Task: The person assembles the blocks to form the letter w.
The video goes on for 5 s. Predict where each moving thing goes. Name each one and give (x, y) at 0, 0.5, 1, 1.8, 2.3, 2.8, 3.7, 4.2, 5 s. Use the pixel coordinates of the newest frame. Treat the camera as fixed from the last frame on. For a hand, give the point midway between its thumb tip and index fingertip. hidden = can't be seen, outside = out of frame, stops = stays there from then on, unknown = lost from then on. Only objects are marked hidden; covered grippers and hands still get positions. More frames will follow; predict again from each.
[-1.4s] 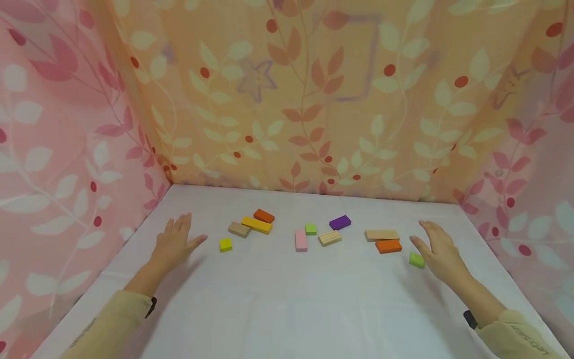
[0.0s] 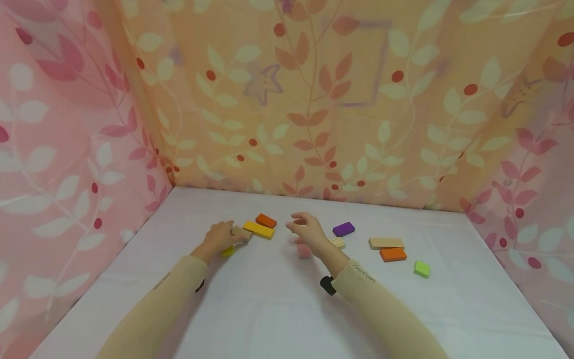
short plain wooden block: (241, 233) (246, 236) (245, 234) (243, 239) (256, 259) (257, 260) (257, 259) stops
long yellow block: (258, 229) (258, 229) (258, 229) (262, 229) (263, 230) (263, 229) (274, 232) (293, 237) (278, 288)
left hand: (238, 231) (241, 238) (241, 236) (237, 229) (253, 249) (255, 257) (257, 257) stops
right hand: (288, 220) (271, 229) (270, 233) (271, 234) (273, 235) (271, 236) (283, 231) (300, 224) (274, 272)

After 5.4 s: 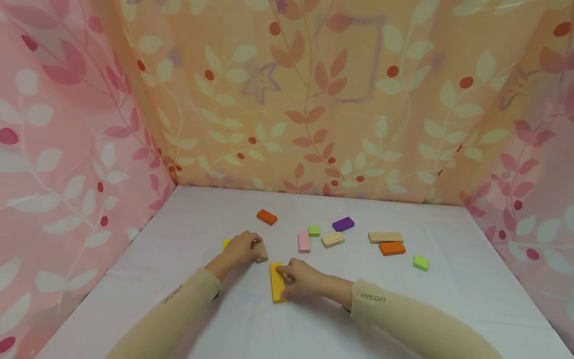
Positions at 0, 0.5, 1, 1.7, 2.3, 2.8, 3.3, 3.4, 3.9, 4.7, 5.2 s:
small yellow square block: (227, 243) (227, 243) (227, 243) (227, 243) (227, 243) (227, 243) (229, 244) (230, 244) (237, 242) (284, 268) (283, 270)
left hand: (261, 250) (261, 250) (261, 250) (261, 249) (256, 253) (231, 248) (226, 247) (226, 247) (235, 247) (283, 272) (265, 265)
right hand: (276, 284) (266, 284) (266, 282) (266, 282) (265, 262) (263, 264) (263, 263) (263, 263) (277, 259) (300, 265) (285, 269)

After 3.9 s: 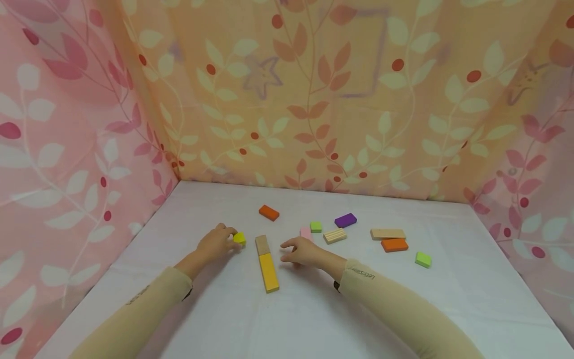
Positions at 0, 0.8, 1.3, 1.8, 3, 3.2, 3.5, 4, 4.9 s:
long yellow block: (269, 272) (269, 272) (269, 272) (269, 273) (268, 260) stops
small yellow square block: (239, 238) (286, 265) (285, 266) (285, 271) (283, 280) stops
left hand: (237, 243) (285, 268) (266, 261) (269, 257) (266, 246) stops
right hand: (278, 255) (301, 261) (286, 266) (285, 272) (280, 280) (281, 280) (280, 281) (281, 281) (303, 240)

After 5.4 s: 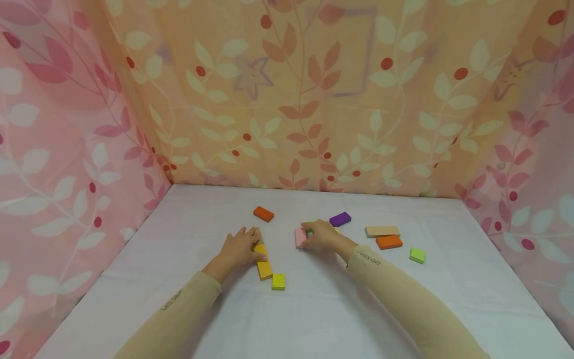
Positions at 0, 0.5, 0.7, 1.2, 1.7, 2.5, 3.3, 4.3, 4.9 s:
pink block: (300, 237) (301, 238) (301, 238) (300, 246) (295, 262) (293, 265) stops
right hand: (299, 236) (300, 240) (301, 239) (300, 241) (294, 258) (290, 265) (291, 266) (293, 260) (276, 217)

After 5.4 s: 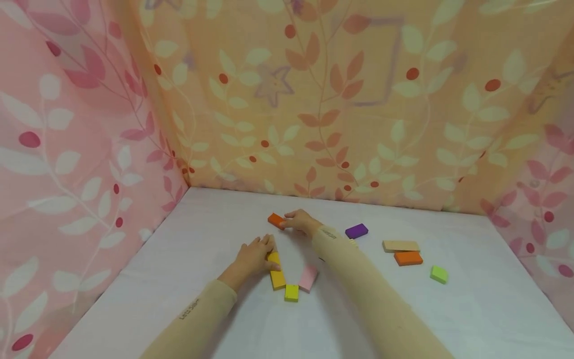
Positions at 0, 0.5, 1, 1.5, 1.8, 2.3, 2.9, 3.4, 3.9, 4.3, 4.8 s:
orange block: (277, 221) (281, 220) (290, 224) (305, 225) (314, 230) (318, 243) (320, 254) stops
left hand: (276, 256) (276, 256) (276, 256) (276, 256) (276, 256) (278, 256) (306, 287) (305, 289) (307, 289) (308, 278) (317, 269)
right hand: (281, 222) (285, 227) (294, 230) (308, 223) (317, 226) (319, 236) (320, 251) (318, 254) (317, 255) (321, 252) (331, 232)

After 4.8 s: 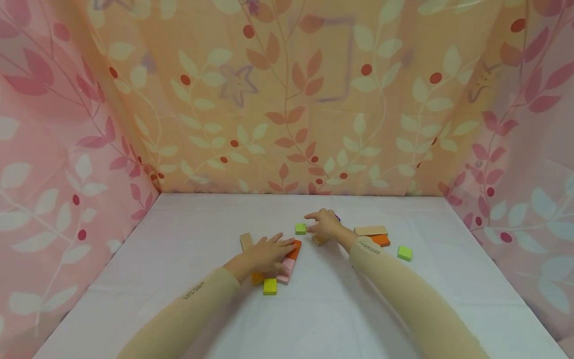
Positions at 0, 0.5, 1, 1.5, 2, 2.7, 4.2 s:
small green square block: (300, 228) (300, 229) (302, 224) (306, 230) (307, 241) stops
striped light wooden block: (318, 240) (318, 240) (318, 240) (318, 240) (318, 240) (318, 240) (334, 228)
right hand: (304, 225) (303, 230) (304, 228) (306, 233) (310, 239) (309, 241) (334, 226)

